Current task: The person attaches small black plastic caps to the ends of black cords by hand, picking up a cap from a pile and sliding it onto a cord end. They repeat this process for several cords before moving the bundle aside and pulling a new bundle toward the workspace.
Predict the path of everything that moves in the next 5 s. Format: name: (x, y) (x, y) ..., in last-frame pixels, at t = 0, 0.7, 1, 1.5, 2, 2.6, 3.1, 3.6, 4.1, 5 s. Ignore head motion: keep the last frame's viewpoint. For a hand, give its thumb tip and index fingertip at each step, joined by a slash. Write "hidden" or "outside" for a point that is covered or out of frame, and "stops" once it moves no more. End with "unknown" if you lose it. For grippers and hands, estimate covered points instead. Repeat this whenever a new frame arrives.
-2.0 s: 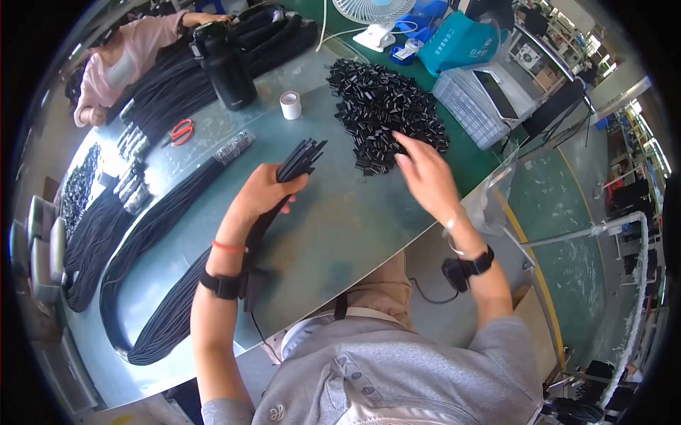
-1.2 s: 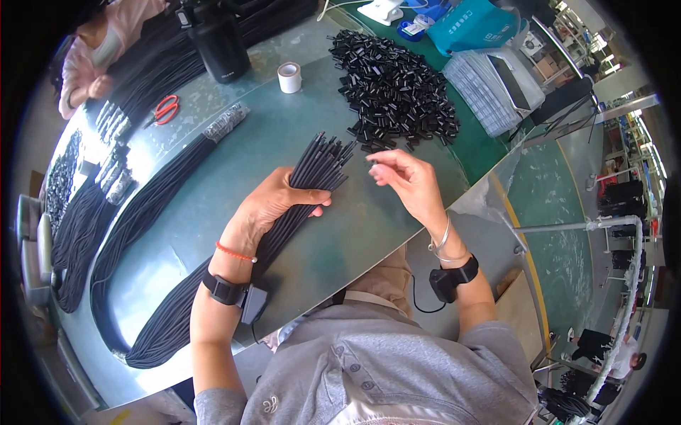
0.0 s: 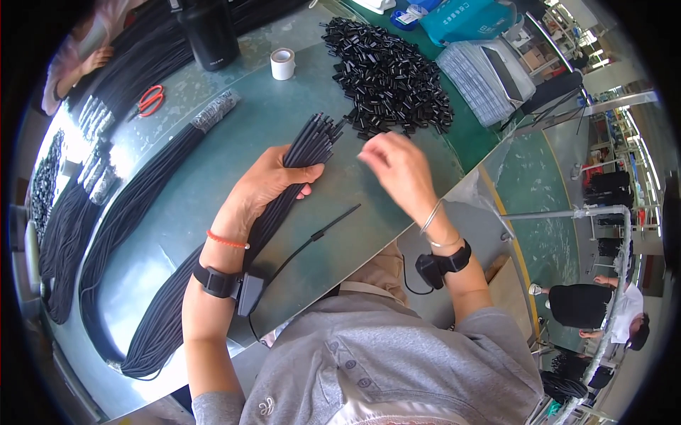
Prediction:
small black plastic cap: hidden (345, 162) (288, 240) (313, 213) stops
small black plastic cap: hidden hidden hidden hidden (370, 148) (340, 154) (338, 157) (292, 230) (287, 222) (287, 222)
small black plastic cap: hidden hidden hidden hidden hidden hidden hidden hidden (354, 147) (354, 121)
right hand: (366, 158)/(370, 151) (352, 168)/(351, 159) (313, 230)/(308, 222) (333, 208)/(326, 199) (379, 145)/(379, 135) (350, 153)/(344, 148) (347, 159)/(345, 154) (313, 228)/(309, 223) (358, 154)/(357, 142) (366, 131)/(362, 123)

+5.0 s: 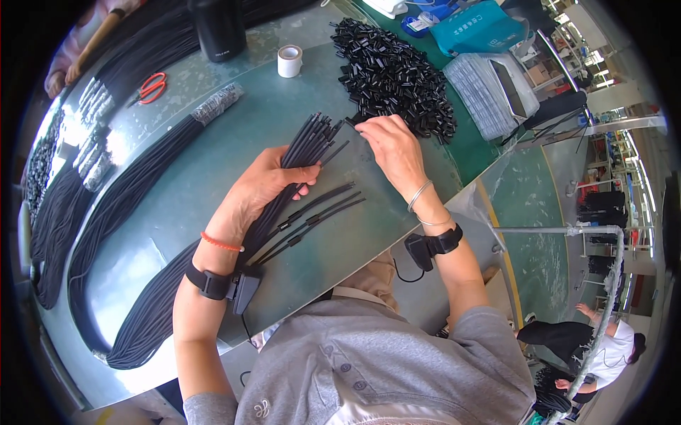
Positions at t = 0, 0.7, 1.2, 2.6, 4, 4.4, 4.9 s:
small black plastic cap: (354, 125) (307, 194) hidden hidden hidden hidden hidden
small black plastic cap: hidden hidden (379, 147) (342, 154) hidden hidden hidden
right hand: (366, 137)/(362, 128) (318, 201)/(315, 194) (386, 149)/(388, 142) (353, 153)/(350, 147) (359, 152)/(359, 144) (365, 147)/(360, 140) (358, 155)/(351, 145)

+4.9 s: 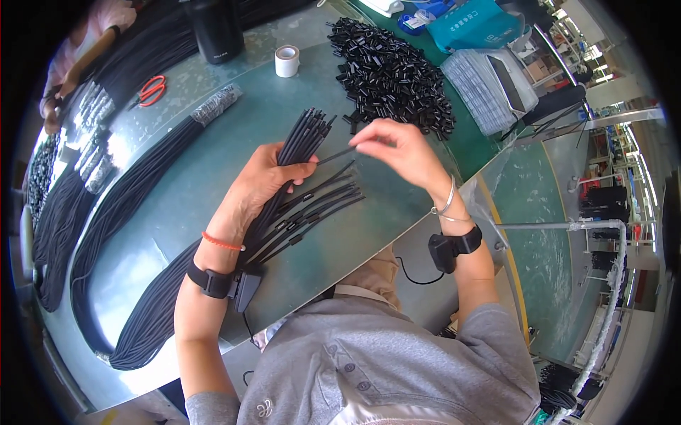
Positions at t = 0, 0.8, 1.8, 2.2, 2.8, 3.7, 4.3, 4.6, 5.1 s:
small black plastic cap: hidden hidden hidden (336, 138) (318, 170) hidden hidden hidden hidden
right hand: (359, 152)/(353, 142) (349, 147)/(348, 139) (348, 126)/(340, 118) (342, 135)/(337, 130) (324, 179)/(321, 171) (344, 154)/(338, 148) (357, 142)/(347, 134) (358, 137)/(354, 125) (362, 139)/(352, 129)

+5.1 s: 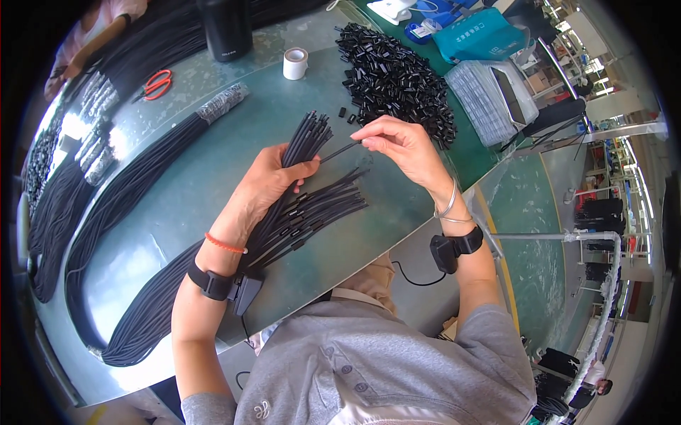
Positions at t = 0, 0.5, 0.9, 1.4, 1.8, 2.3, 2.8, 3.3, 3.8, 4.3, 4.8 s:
bundle of black cords: (299, 155) (299, 151) (301, 154) (300, 150) (300, 152) (302, 154) (303, 154) (298, 152) (298, 152) (294, 152) (293, 140)
small black plastic cap: hidden hidden (351, 147) (300, 225) hidden hidden hidden hidden hidden hidden hidden
small black plastic cap: hidden hidden hidden hidden (365, 126) (349, 140) (349, 140) hidden hidden hidden hidden
small black plastic cap: hidden hidden hidden hidden hidden hidden hidden hidden (349, 147) (303, 192) hidden
right hand: (366, 145)/(357, 135) (366, 142)/(373, 137) (355, 154)/(356, 142) (316, 215)/(313, 209) (377, 134)/(370, 123) (360, 139)/(355, 134) (354, 145)/(353, 139) (335, 171)/(335, 165) (354, 150)/(351, 139) (325, 184)/(318, 178) (348, 133)/(342, 124)

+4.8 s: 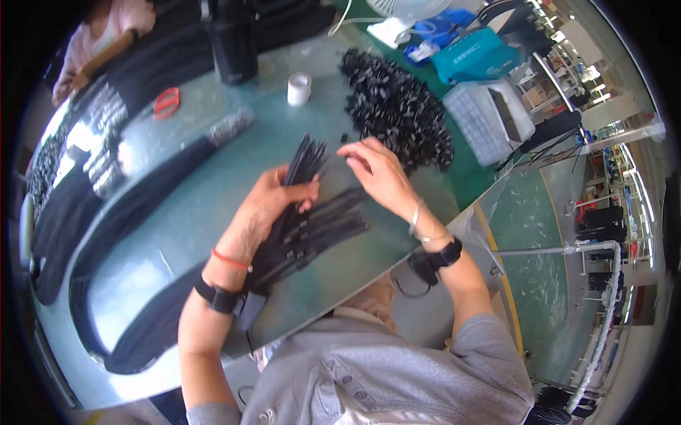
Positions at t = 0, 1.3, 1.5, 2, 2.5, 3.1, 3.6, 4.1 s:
bundle of black cords: (299, 174) (291, 184) (294, 185) (295, 185) (279, 185) (300, 189) (300, 185) (300, 181)
left hand: (319, 192)/(317, 186) (304, 190)/(301, 188) (310, 192)/(306, 190) (310, 194)/(307, 197) (299, 192)/(297, 187) (320, 196)/(316, 193) unknown
right hand: (351, 167)/(345, 158) (292, 250)/(296, 248) (381, 192)/(383, 185) (365, 172)/(363, 160) (341, 179)/(337, 170) (349, 178)/(340, 170) (350, 171)/(341, 166) (319, 211)/(319, 205)

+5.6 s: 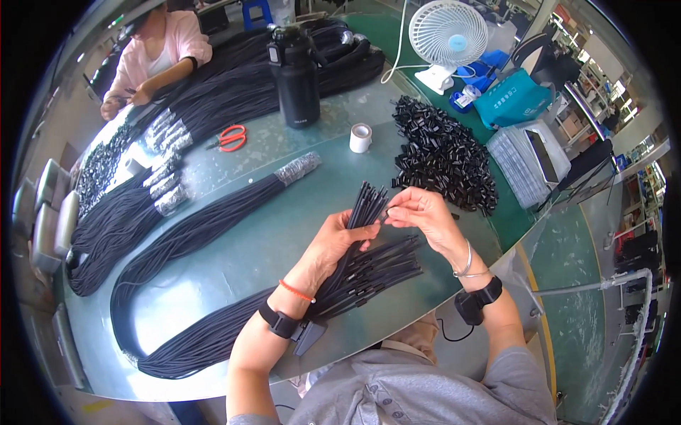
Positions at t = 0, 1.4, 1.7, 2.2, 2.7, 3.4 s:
small black plastic cap: hidden (388, 220) (389, 235) hidden hidden hidden
small black plastic cap: hidden hidden hidden hidden (428, 200) (405, 213)
right hand: (392, 212)/(391, 209) (392, 224)/(391, 220) (393, 237)/(394, 233) (431, 230)/(431, 223) (432, 208)/(431, 201) (414, 210)/(411, 206)

